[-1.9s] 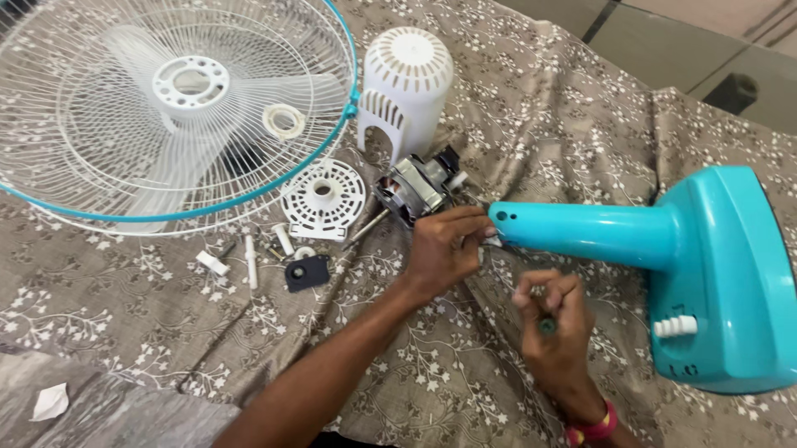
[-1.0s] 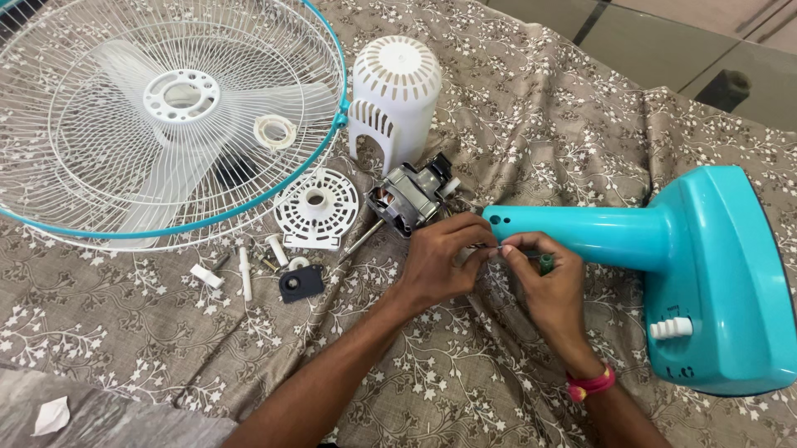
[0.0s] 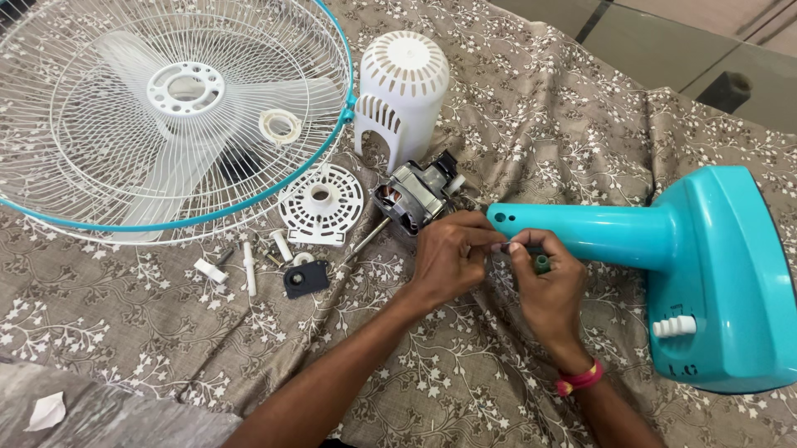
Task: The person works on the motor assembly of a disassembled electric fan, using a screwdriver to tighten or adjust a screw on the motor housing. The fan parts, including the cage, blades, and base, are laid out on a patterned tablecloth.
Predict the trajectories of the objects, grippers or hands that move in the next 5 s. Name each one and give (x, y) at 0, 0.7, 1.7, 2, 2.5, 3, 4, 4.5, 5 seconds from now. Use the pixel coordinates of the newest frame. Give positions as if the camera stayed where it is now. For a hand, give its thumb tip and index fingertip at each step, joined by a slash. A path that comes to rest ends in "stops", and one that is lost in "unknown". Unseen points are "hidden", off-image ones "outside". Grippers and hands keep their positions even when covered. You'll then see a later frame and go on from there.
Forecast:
green-handled screwdriver: (540, 264) (551, 260) (569, 270) (563, 266) (558, 263) (555, 266) (548, 265) (549, 267) (541, 269)
left hand: (484, 241)/(502, 237) (482, 250)/(511, 242) (496, 251)/(510, 219) (496, 250)/(500, 238) (497, 250)/(500, 238) (495, 251)/(500, 242) (492, 242)/(491, 234) stops
right hand: (515, 245)/(515, 243) (521, 250)/(517, 252) (517, 257)/(543, 224) (516, 251)/(540, 223) (515, 248)/(544, 224) (510, 250)/(519, 238) (512, 247)/(512, 240) (513, 245)/(515, 242) (508, 247)/(508, 242)

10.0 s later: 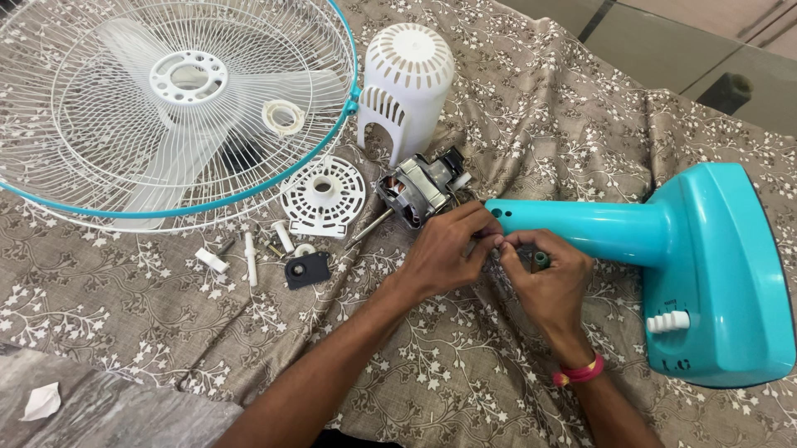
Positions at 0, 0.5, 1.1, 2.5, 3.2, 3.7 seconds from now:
green-handled screwdriver: (540, 260) (532, 262) (543, 259) (554, 257) (531, 259) (562, 268)
left hand: (494, 243)/(493, 235) (497, 246)/(492, 233) (498, 243)/(494, 229) (493, 228)/(491, 219) (496, 238)/(492, 228) (496, 237)/(494, 226)
right hand: (506, 244)/(510, 240) (505, 245)/(510, 237) (513, 243)/(510, 238) (525, 237)/(525, 232) (509, 237)/(509, 235) (514, 248)/(532, 225)

